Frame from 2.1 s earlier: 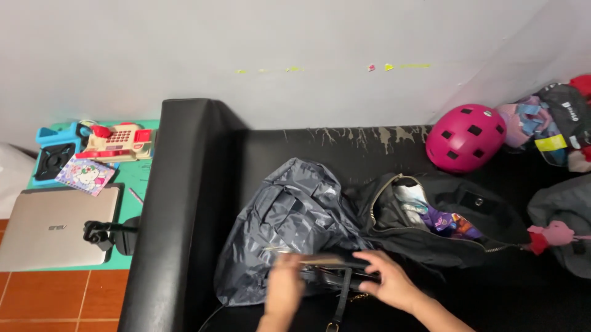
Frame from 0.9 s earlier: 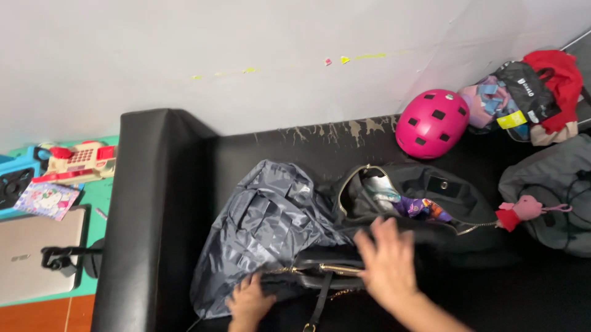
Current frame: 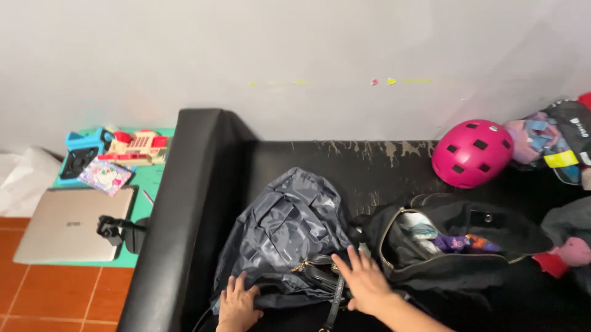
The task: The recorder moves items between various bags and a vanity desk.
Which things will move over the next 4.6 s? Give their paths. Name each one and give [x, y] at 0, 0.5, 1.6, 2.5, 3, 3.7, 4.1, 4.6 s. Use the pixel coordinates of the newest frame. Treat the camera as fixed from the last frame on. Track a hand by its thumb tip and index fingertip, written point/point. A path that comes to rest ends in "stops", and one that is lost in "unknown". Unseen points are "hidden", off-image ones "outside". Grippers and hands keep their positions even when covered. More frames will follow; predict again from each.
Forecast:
dark gray nylon bag: [282, 235] [283, 242] [298, 291] [331, 141] [415, 203] [579, 209] outside [577, 244]
small black handbag with gold chain: [337, 279] [363, 290] [431, 258] [410, 308] stops
left hand: [260, 316]/[260, 288] [225, 267]/[235, 258] [252, 300]/[239, 291] outside [370, 25]/[388, 49] outside outside outside
right hand: [347, 297]/[335, 254] [398, 306]/[380, 287] [462, 272]/[465, 240] [374, 263]/[419, 212] outside outside outside outside

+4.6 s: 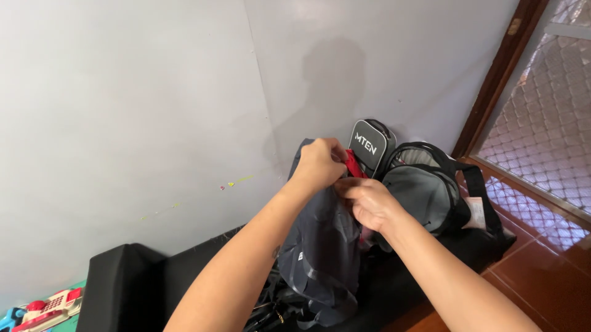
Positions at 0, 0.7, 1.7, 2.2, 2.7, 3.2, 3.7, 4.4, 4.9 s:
dark gray nylon bag: [323, 240] [347, 189] [387, 225] [376, 289] [370, 294] [368, 314] [361, 304] [365, 259] [366, 273]
left hand: [340, 166]/[343, 159] [268, 39]/[284, 12] [321, 148]/[317, 135] unknown
right hand: [341, 189]/[336, 184] [413, 250]/[426, 243] [430, 151]/[436, 137] outside [351, 328]/[351, 298] [418, 314]/[451, 295] [425, 292]/[422, 283] [440, 235]/[433, 198] [416, 222]/[414, 217]

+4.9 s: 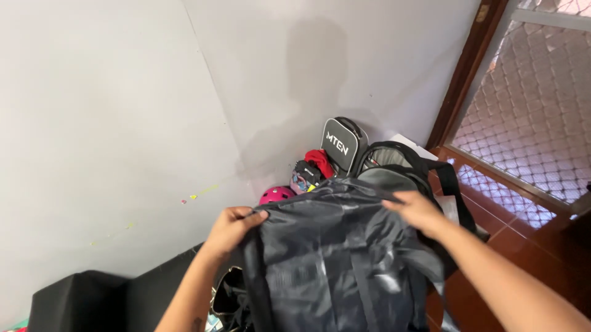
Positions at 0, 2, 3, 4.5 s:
dark gray nylon bag: [337, 258] [384, 292] [366, 278] [367, 290]
left hand: [267, 214]/[264, 225] outside/[371, 330] [374, 316]/[351, 294] outside
right hand: [382, 205]/[381, 200] [448, 311]/[452, 304] [397, 307]/[379, 283] outside/[359, 301]

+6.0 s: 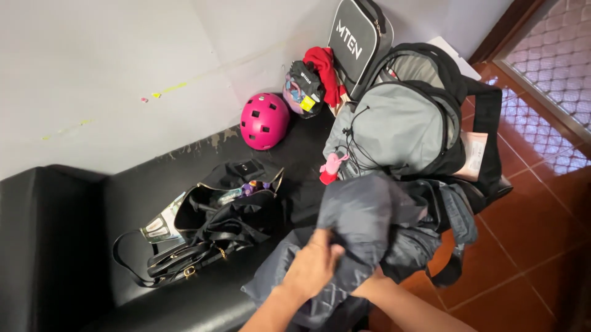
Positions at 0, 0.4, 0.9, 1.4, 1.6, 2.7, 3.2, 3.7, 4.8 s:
dark gray nylon bag: [356, 240] [351, 253] [356, 252] [354, 264] [350, 263] [373, 246] [368, 244] [373, 247] [413, 281]
left hand: [343, 259]/[330, 235] [359, 298]/[325, 249] [354, 293]/[337, 256] [302, 281]/[276, 267] [264, 275]/[265, 277] [383, 253]/[349, 235] [389, 238]/[376, 205] [375, 243]/[366, 218] [368, 299]/[376, 269]
right hand: [323, 276]/[308, 245] [365, 250]/[362, 236] [300, 259]/[290, 241] [360, 238]/[361, 213] [361, 241]/[361, 216] [353, 295]/[358, 265] unknown

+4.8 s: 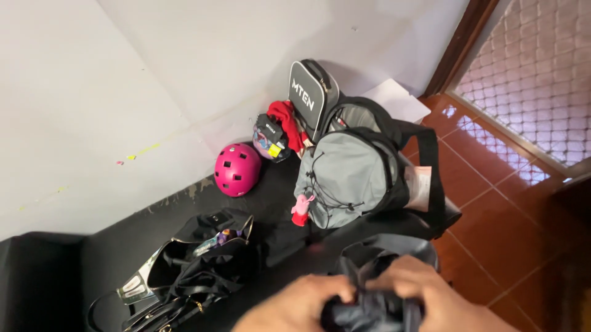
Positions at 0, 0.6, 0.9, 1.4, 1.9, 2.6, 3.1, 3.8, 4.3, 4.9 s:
dark gray nylon bag: [374, 300] [362, 276] [376, 275] [352, 256] [406, 203] [416, 211] [432, 219] [475, 171] [344, 175] hidden
light gray and black backpack: [351, 171] [351, 171] [351, 171] [351, 171] [351, 171] [351, 171] [384, 173] [356, 180] [335, 174] [347, 186]
left hand: [333, 321]/[339, 292] [354, 245]/[351, 238] [375, 254]/[376, 214] [331, 196]/[332, 181] [306, 237]/[326, 219] [373, 247]/[370, 231] [427, 248]/[437, 243] [309, 229]/[299, 221] [290, 223]/[268, 211] [290, 251]/[279, 238]
right hand: [385, 316]/[373, 284] [380, 316]/[373, 305] [374, 313]/[376, 315] [373, 294]/[365, 295] [439, 210]/[432, 200] [438, 243]/[449, 229] [436, 255]/[448, 233] [473, 201]/[494, 196] [354, 199]/[358, 177] [335, 224]/[333, 218]

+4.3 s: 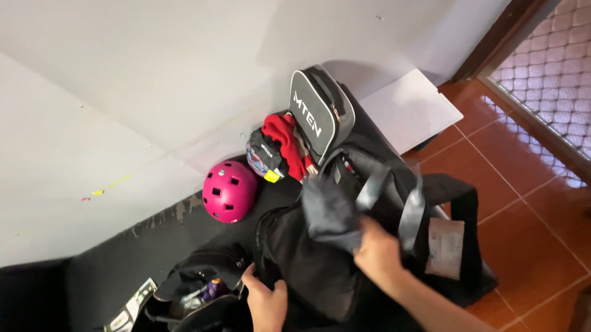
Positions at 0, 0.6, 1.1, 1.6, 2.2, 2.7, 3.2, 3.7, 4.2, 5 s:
light gray and black backpack: [332, 254] [349, 235] [345, 217] [346, 211] [352, 214] [346, 208] [343, 245] hidden hidden hidden
red and white striped Thanks bag: [349, 168] [349, 168] [349, 168] [349, 168] [367, 202] [357, 190] [438, 163] outside outside hidden
left hand: [279, 281]/[253, 265] [284, 293]/[272, 277] [364, 234]/[367, 213] [355, 223]/[354, 210] [353, 166]/[354, 164] [347, 174]/[345, 175] [319, 197]/[327, 198] [513, 259]/[516, 266] outside outside
right hand: [359, 248]/[363, 220] [337, 252]/[334, 244] [380, 211]/[379, 205] [364, 218]/[364, 210] [376, 226]/[370, 217] [368, 229]/[369, 219] [474, 174]/[487, 167] outside outside unknown

